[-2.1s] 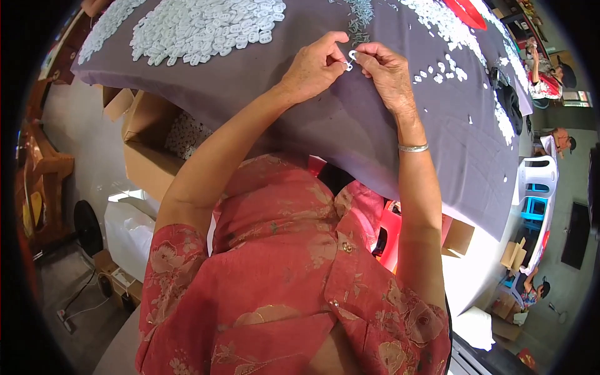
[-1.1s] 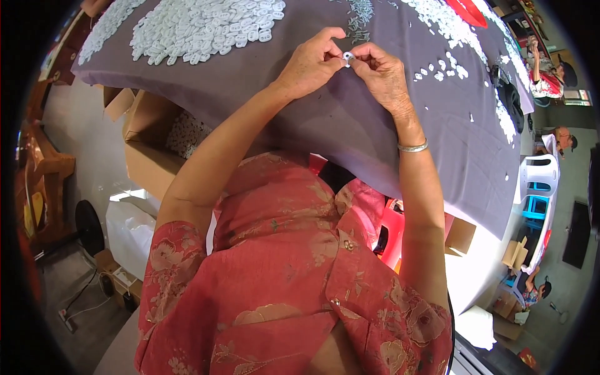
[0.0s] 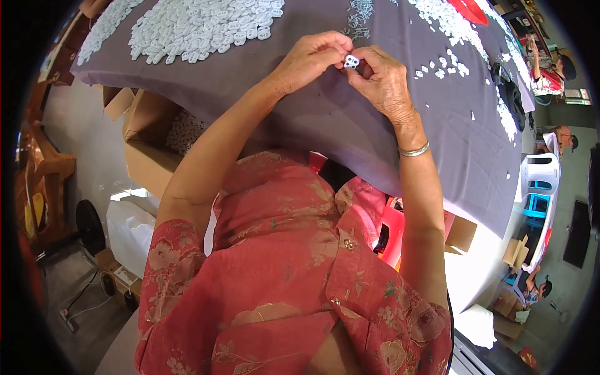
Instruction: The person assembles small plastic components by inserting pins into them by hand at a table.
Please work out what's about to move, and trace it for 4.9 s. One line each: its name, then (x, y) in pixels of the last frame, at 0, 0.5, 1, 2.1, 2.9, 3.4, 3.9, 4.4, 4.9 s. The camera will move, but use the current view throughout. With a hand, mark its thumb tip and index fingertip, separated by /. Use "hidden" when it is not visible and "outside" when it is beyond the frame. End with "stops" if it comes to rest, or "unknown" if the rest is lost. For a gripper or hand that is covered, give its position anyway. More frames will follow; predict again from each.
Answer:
white oval plastic shell: (352, 61) (350, 60) (349, 70) (346, 73) hidden hidden hidden hidden hidden
left hand: (344, 59)/(352, 51) (346, 60)/(350, 53) (345, 65)/(356, 54) (342, 67)/(360, 52) outside (346, 48)/(335, 65) (337, 35)/(324, 64) (345, 45)/(327, 68) (351, 55)/(331, 69)
right hand: (351, 67)/(355, 54) (346, 67)/(351, 54) (343, 75)/(353, 66) (336, 79)/(353, 75) (420, 51)/(420, 64) (494, 87)/(476, 101) (433, 71)/(430, 66) (423, 68)/(423, 65) (428, 74)/(430, 68)

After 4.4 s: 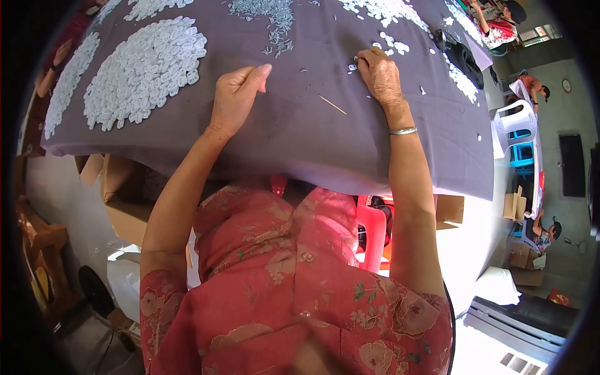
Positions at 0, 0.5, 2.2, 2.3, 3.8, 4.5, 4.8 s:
small white plastic piece: (356, 59) (366, 63) (266, 72) stops
left hand: (267, 66)/(258, 92) (276, 73)/(263, 92) (265, 73)/(257, 51) stops
right hand: (360, 59)/(359, 56) (366, 64)/(367, 58) (278, 69)/(275, 70) (280, 68)/(277, 68) (309, 67)/(310, 64) (318, 57)/(316, 54) (312, 66)/(311, 61)

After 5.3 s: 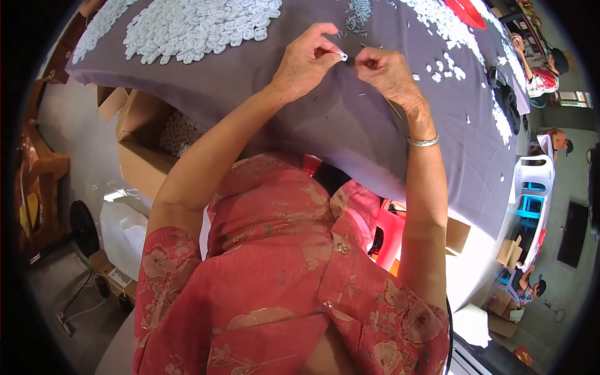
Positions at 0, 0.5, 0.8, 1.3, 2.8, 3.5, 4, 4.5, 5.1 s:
small white plastic piece: (343, 56) (351, 67) (351, 66) (349, 67) (337, 63) stops
small metal pin: (366, 60) (353, 62) (352, 62) (349, 63) (338, 58) stops
left hand: (339, 56)/(336, 34) (346, 66)/(345, 38) (344, 66)/(344, 37) (343, 66)/(341, 34) (333, 62)/(331, 35) (337, 62)/(333, 36) (336, 64)/(335, 40) (337, 64)/(336, 56) (336, 64)/(336, 41)
right hand: (359, 73)/(357, 70) (356, 55)/(352, 54) (355, 57)/(352, 56) (352, 59)/(351, 60) (385, 54)/(382, 54) (461, 113)/(463, 114) (442, 97)/(443, 93) (416, 78)/(417, 73) (443, 64)/(446, 61)

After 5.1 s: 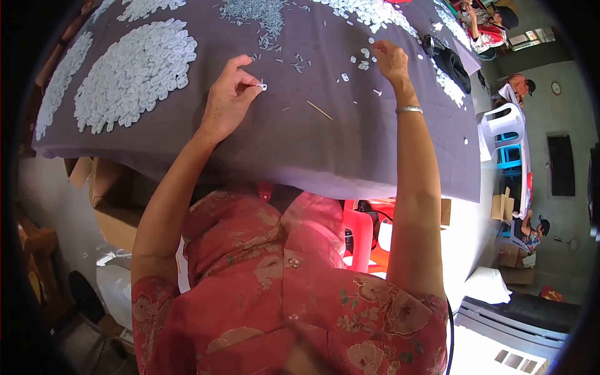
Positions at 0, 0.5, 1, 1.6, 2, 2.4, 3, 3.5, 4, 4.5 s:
white oval plastic shell: hidden hidden (330, 59) (322, 73) (309, 72) (270, 73) (270, 78) (268, 81) stops
right hand: (371, 49)/(374, 45) (351, 59)/(356, 56) (330, 61)/(327, 53) (319, 77)/(323, 71) (311, 71)/(310, 63) (275, 71)/(271, 65) (274, 76)/(270, 69) (274, 79)/(270, 73) (269, 81)/(267, 76) (268, 93)/(265, 80)

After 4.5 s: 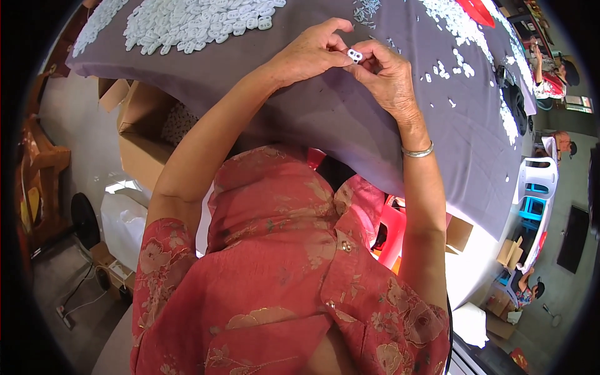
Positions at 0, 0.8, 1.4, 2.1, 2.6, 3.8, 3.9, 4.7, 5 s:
white oval plastic shell: (354, 55) (356, 58) (353, 67) (352, 70) (302, 17) hidden hidden hidden hidden
bunch of white plastic pieces: hidden hidden hidden hidden hidden (469, 70) (469, 70) (469, 70) (458, 63)
left hand: (350, 59)/(352, 33) (356, 58)/(355, 37) (352, 59)/(358, 43) (352, 62)/(363, 43) (295, 12)/(297, 3) (342, 58)/(340, 55) stops
right hand: (352, 65)/(354, 52) (351, 66)/(356, 55) (344, 74)/(355, 63) (342, 75)/(356, 73) (367, 56)/(387, 66) (446, 71)/(445, 68) (449, 67)/(448, 63) (470, 64)/(475, 63) (450, 60)/(456, 61)

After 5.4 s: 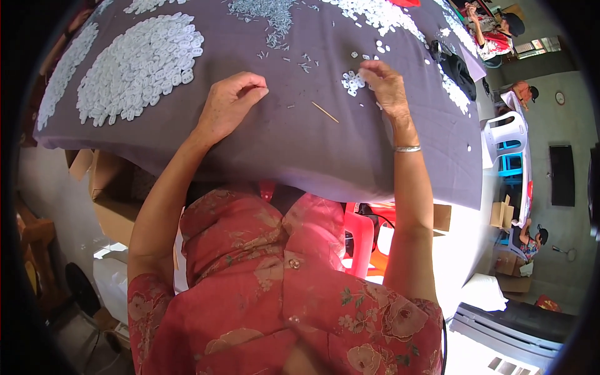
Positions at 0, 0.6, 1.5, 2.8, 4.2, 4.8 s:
small white plastic piece: hidden (372, 87) (266, 78) (267, 75) (263, 81) (265, 82)
left hand: (263, 91)/(262, 88) (263, 90)/(262, 87) (261, 80)/(261, 58) (264, 77)/(260, 60) (258, 82)/(255, 63) (259, 83)/(257, 64)
right hand: (362, 70)/(362, 67) (374, 86)/(375, 81) (274, 73)/(273, 61) (274, 73)/(272, 73) (329, 52)/(328, 53) (312, 67)/(314, 64)

